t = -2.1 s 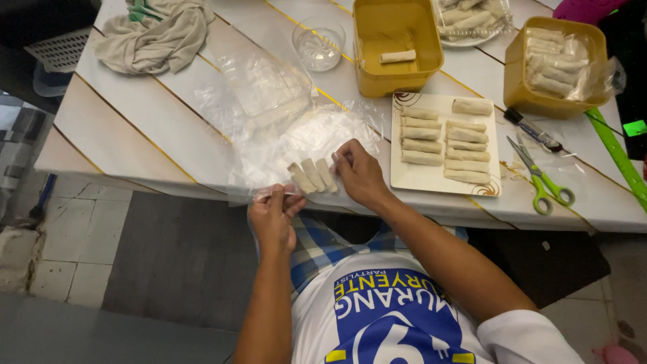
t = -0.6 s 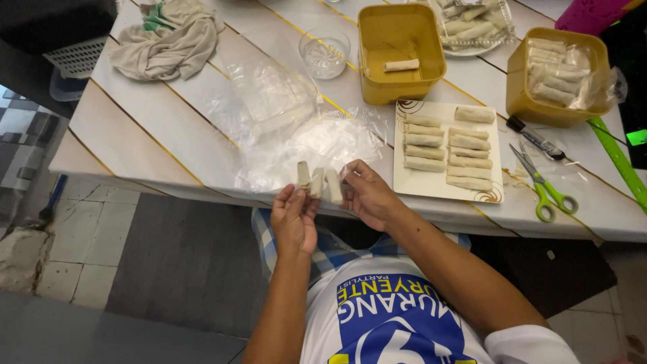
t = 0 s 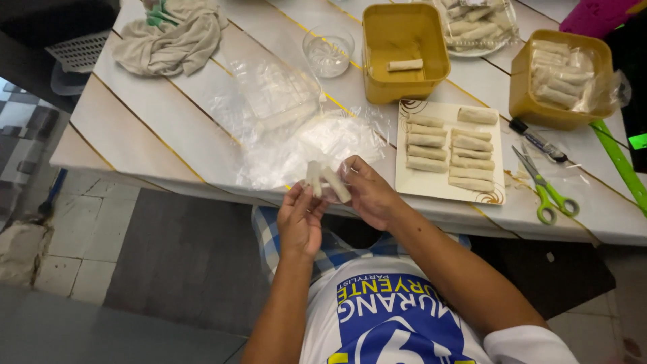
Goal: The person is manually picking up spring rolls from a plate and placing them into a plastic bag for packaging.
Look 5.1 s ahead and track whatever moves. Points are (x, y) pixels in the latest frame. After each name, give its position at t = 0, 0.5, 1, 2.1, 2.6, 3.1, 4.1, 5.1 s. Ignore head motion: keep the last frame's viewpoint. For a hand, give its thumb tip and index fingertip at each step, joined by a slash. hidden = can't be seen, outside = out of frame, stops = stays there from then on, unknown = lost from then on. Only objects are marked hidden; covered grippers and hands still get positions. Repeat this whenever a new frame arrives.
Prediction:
clear plastic bag with three spring rolls: (326, 182) (335, 180) (343, 182) (334, 188) (330, 185) (325, 185) (326, 182) (318, 178)
left hand: (309, 188)/(302, 185) (312, 186)/(300, 183) (321, 186)/(321, 181) (318, 198)/(317, 205) (314, 197)/(315, 203) (324, 197)/(321, 198) (350, 202)/(335, 201) (346, 200)/(333, 194)
right hand: (337, 163)/(340, 170) (355, 169)/(356, 177) (368, 171)/(367, 176) (360, 172)/(358, 179) (345, 160)/(347, 167) (348, 169)/(346, 170) (361, 178)/(361, 176) (351, 194)/(347, 175)

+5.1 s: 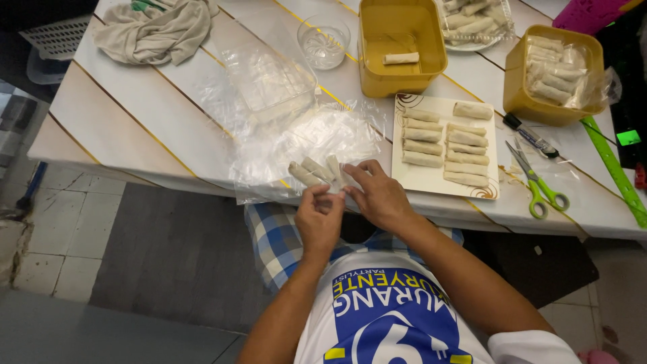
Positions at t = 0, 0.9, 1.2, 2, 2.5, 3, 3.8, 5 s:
clear plastic bag with three spring rolls: (314, 172) (330, 167) (331, 167) (313, 164) (312, 168) (314, 170) (316, 164) (322, 158)
left hand: (343, 194)/(330, 188) (325, 152)/(337, 137) (325, 155)/(346, 150) (323, 140)/(323, 138) (327, 147)/(337, 135) (333, 151)/(336, 149) (311, 154)/(311, 152) (311, 151)/(313, 148)
right hand: (348, 188)/(344, 169) (346, 174)/(339, 160) (344, 175)/(337, 161) (336, 157)/(340, 161) (331, 154)/(336, 152) (336, 157)/(339, 155) (339, 159)/(344, 155) (345, 146)/(350, 145)

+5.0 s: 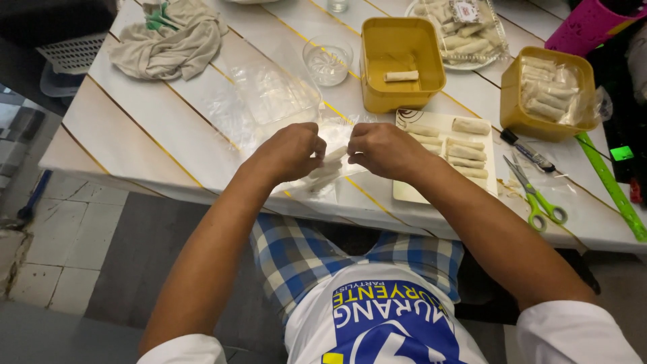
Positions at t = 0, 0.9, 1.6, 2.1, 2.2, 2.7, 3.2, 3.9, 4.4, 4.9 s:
clear plastic bag with three spring rolls: (328, 169) (328, 161) (328, 162) (313, 147) (312, 147) (318, 148) (321, 144) (324, 143) (325, 145) (326, 151)
left hand: (318, 162)/(319, 159) (317, 144)/(315, 140) (327, 147)/(320, 138) (323, 128)/(317, 124) (320, 123)/(315, 121) (318, 116)/(316, 117) (318, 116)/(317, 116) (331, 114)/(332, 113) (330, 107)/(329, 114) (320, 123)/(316, 120)
right hand: (350, 157)/(355, 156) (346, 138)/(350, 136) (341, 129)/(342, 126) (333, 165)/(333, 141) (334, 161)/(333, 151) (337, 156)/(339, 156) (342, 148)/(344, 146) (332, 159)/(334, 142) (324, 157)/(330, 152) (339, 160)/(343, 146)

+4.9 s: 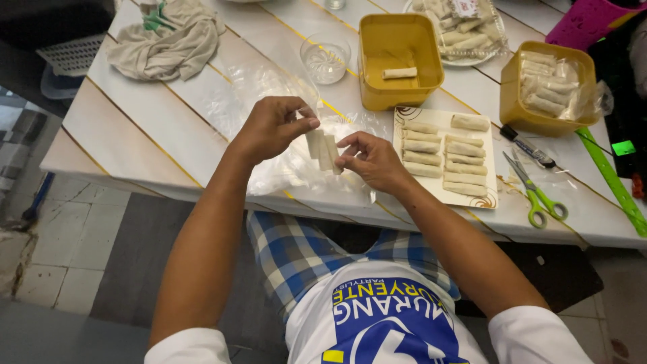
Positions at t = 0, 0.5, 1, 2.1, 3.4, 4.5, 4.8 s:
clear plastic bag with three spring rolls: (322, 151) (324, 152) (327, 154) (306, 159) (308, 137) (315, 125) (318, 119)
left hand: (316, 123)/(313, 120) (312, 128)/(312, 126) (318, 128)/(327, 124) (281, 136)/(291, 122) (293, 102)/(294, 104) (294, 70)/(295, 75) (287, 59)/(286, 68)
right hand: (336, 160)/(340, 146) (346, 166)/(345, 151) (349, 163)/(350, 148) (349, 193)/(351, 181) (345, 163)/(342, 162) (349, 151)/(348, 150) (354, 140)/(354, 147)

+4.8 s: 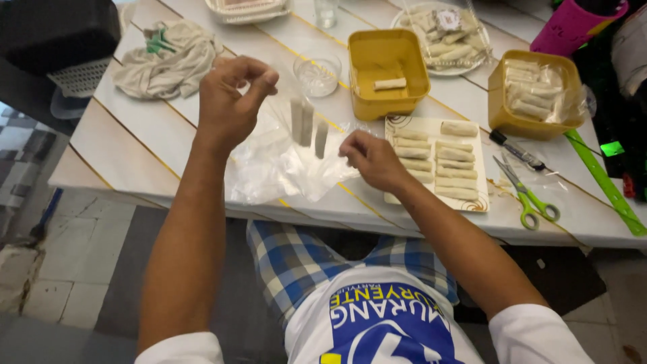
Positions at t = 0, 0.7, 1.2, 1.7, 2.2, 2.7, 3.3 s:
clear plastic bag with three spring rolls: (307, 128) (303, 140) (307, 144) (310, 148) (308, 165) (306, 176) (299, 183)
left hand: (274, 74)/(274, 82) (277, 95)/(276, 97) (293, 87)/(295, 88) (271, 94)/(271, 96) (272, 107)/(273, 106) (268, 125)/(270, 124) (259, 184)/(253, 185)
right hand: (344, 148)/(344, 155) (339, 159)/(339, 157) (334, 168)/(334, 163) (346, 148)/(344, 157) (341, 172)/(339, 165) (340, 186)/(336, 171) (337, 193)/(337, 190)

